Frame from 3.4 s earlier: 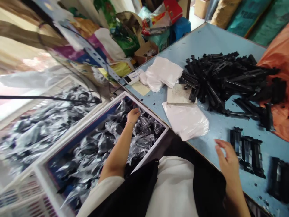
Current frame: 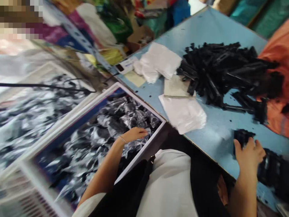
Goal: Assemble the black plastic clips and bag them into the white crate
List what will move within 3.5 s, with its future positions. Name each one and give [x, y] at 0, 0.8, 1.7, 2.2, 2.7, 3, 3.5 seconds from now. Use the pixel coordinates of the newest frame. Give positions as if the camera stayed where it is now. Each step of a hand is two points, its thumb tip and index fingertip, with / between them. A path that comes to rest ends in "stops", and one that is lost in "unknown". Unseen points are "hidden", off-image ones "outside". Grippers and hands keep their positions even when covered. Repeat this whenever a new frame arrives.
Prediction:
black plastic clip pair: [240, 140] [217, 136] [192, 117] [125, 124] hidden hidden hidden
black plastic clip pair: [249, 137] [249, 137] [249, 137] [249, 137] [237, 137] [237, 137] [233, 143]
clear plastic bag: hidden [191, 117] [191, 116] [125, 124] hidden hidden hidden
left hand: [148, 134]/[148, 135] [185, 119]/[184, 121] [189, 139]/[202, 135] [137, 136]/[139, 133] [139, 132]/[137, 133] [178, 123]/[179, 121] [186, 120]/[185, 122]
right hand: [232, 140]/[242, 136] [221, 145]/[209, 136] [193, 131]/[193, 130] [197, 136]/[195, 132] [229, 140]/[236, 135] [233, 143]/[242, 140] [227, 147]/[239, 141]

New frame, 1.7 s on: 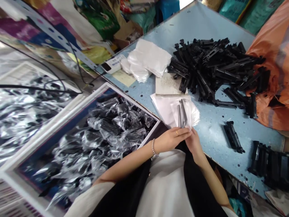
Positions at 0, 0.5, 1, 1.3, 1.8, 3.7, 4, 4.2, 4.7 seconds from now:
black plastic clip pair: [182, 115] [114, 126] hidden hidden hidden hidden hidden hidden hidden
black plastic clip pair: [234, 137] [234, 137] [226, 131] [228, 131] [223, 137] hidden hidden hidden hidden
black plastic clip: [184, 83] [184, 83] [184, 83] [184, 83] [184, 83] [184, 83] [184, 83] [184, 84] [211, 134]
clear plastic bag: [182, 113] [114, 126] hidden hidden hidden hidden hidden hidden hidden
clear plastic bag: hidden hidden hidden [181, 113] [183, 115] [91, 134] hidden hidden hidden
left hand: [180, 137]/[192, 132] [128, 137]/[131, 134] [131, 133]/[129, 134] [170, 121]/[170, 119] [177, 118]/[177, 120] unknown
right hand: [184, 128]/[184, 128] [188, 133]/[187, 129] [219, 135]/[226, 129] [224, 137]/[232, 133] [218, 141]/[229, 135] [180, 136]/[180, 132] [192, 131]/[190, 129] [202, 132]/[198, 130] [229, 125]/[226, 119]

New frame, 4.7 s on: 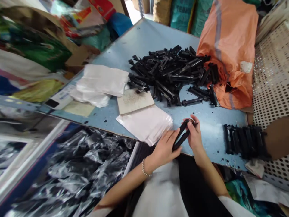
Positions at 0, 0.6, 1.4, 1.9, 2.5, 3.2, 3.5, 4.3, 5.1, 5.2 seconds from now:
black plastic clip: [182, 135] [181, 140] [188, 136] [185, 149] stops
black plastic clip: [192, 101] [192, 101] [192, 101] [183, 120] [188, 131] [189, 137] [187, 135] [187, 141] [189, 144] [189, 143]
left hand: [181, 147]/[178, 129] [186, 139]/[185, 141] [189, 134]/[189, 128] [189, 123]/[185, 111] [185, 138]/[190, 118] [186, 142]/[191, 122] [187, 142]/[190, 125] [182, 146]/[187, 127] [183, 149]/[188, 127] [183, 150]/[189, 128]
right hand: [190, 123]/[190, 117] [189, 133]/[190, 131] [197, 103]/[192, 99] [192, 125]/[190, 129] [198, 134]/[196, 137] [201, 135]/[197, 149] [193, 139]/[198, 144] [193, 141]/[194, 147] [197, 141]/[192, 152] [199, 138]/[195, 153]

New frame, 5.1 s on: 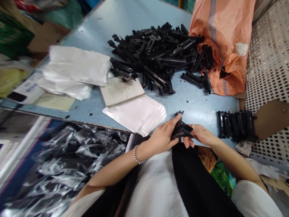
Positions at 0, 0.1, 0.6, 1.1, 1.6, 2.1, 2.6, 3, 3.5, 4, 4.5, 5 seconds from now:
black plastic clip: [179, 116] [179, 116] [179, 116] [179, 116] [179, 116] [179, 116] [179, 116] [179, 116] [179, 116] [177, 124] [180, 127] [180, 127]
black plastic clip: [182, 131] [182, 130] [179, 126] [174, 125] [173, 124] [173, 123] [172, 124] [172, 122] [173, 120] [191, 127] stops
black plastic clip: [207, 82] [207, 82] [207, 82] [207, 82] [207, 82] [207, 82] [207, 82] [207, 82] [207, 82] [213, 85] [188, 115] [173, 113]
left hand: [175, 136]/[180, 114] [176, 137]/[181, 114] [175, 133]/[178, 116] [174, 133]/[176, 119] [173, 131]/[173, 116] [173, 130]/[173, 116] [172, 130]/[173, 118] [172, 129]/[170, 115] [173, 126]/[172, 115] [175, 118]/[175, 109] [193, 114]/[191, 113] [180, 107]/[180, 107]
right hand: [189, 127]/[184, 138] [191, 124]/[188, 139] [185, 129]/[187, 132] [178, 127]/[185, 128] [177, 125]/[184, 125] [175, 124]/[182, 125] [179, 123]/[183, 123] [179, 117]/[177, 129] [178, 119]/[178, 124] [214, 87]/[211, 88] [196, 114]/[197, 107] [177, 126]/[179, 120]

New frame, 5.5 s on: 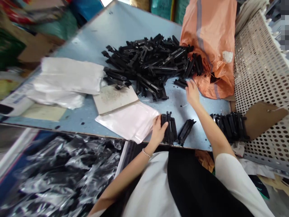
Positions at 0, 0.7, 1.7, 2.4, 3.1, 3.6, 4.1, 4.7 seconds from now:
black plastic clip: [173, 130] [173, 130] [177, 124] [185, 125] stops
black plastic clip: [186, 132] [186, 132] [186, 132] [186, 132] [186, 132] [186, 132] [186, 132] [193, 121]
black plastic clip: [165, 128] [179, 125] stops
black plastic clip: [181, 84] [169, 113] [162, 118] [171, 126] [169, 126] stops
black plastic clip: [189, 68] [189, 68] [189, 68] [189, 67] [170, 104] [156, 121] [163, 129] [163, 128]
left hand: [166, 122]/[163, 116] [174, 116]/[170, 107] [161, 116]/[157, 108] [170, 122]/[168, 114] [177, 108]/[177, 105] [160, 113]/[164, 113] [162, 122]/[168, 126] [162, 118]/[170, 123]
right hand: [186, 88]/[185, 83] [182, 124]/[178, 124] [173, 132]/[174, 133] [186, 77]/[188, 78] [180, 117]/[182, 116] [165, 124]/[168, 126] [163, 146]/[165, 145] [188, 122]/[191, 112]

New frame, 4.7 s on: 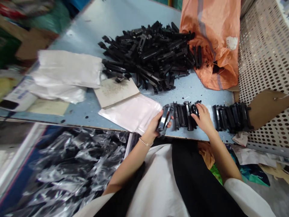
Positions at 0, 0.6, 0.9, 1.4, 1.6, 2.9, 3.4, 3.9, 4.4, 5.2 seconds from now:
black plastic clip: [196, 112] [154, 109] [141, 102] [128, 123] [124, 111] [89, 159] hidden hidden hidden hidden
black plastic clip: [165, 119] [174, 113] [174, 113] [174, 113] [174, 113] [174, 113] [173, 113] [145, 125] [131, 119] hidden
clear plastic bag: hidden [141, 112] [137, 114] [135, 111] [137, 109] [95, 159] hidden hidden hidden hidden
clear plastic bag: hidden hidden hidden hidden hidden [135, 113] [141, 113] [138, 114] [128, 118] hidden
left hand: [165, 109]/[172, 114] [137, 118]/[139, 119] [134, 112]/[131, 112] [121, 114]/[126, 106] [136, 130]/[142, 129] [111, 148]/[109, 149] [137, 115]/[136, 119] [127, 118]/[133, 110] [144, 143]/[147, 131] [131, 140]/[132, 142]
right hand: [191, 113]/[193, 103] [162, 123]/[164, 117] [154, 108]/[149, 114] [149, 124]/[146, 131] [145, 116]/[146, 122] [161, 125]/[161, 122] [172, 123]/[177, 110] [154, 126]/[149, 130] [142, 142]/[139, 129] [184, 118]/[187, 110]

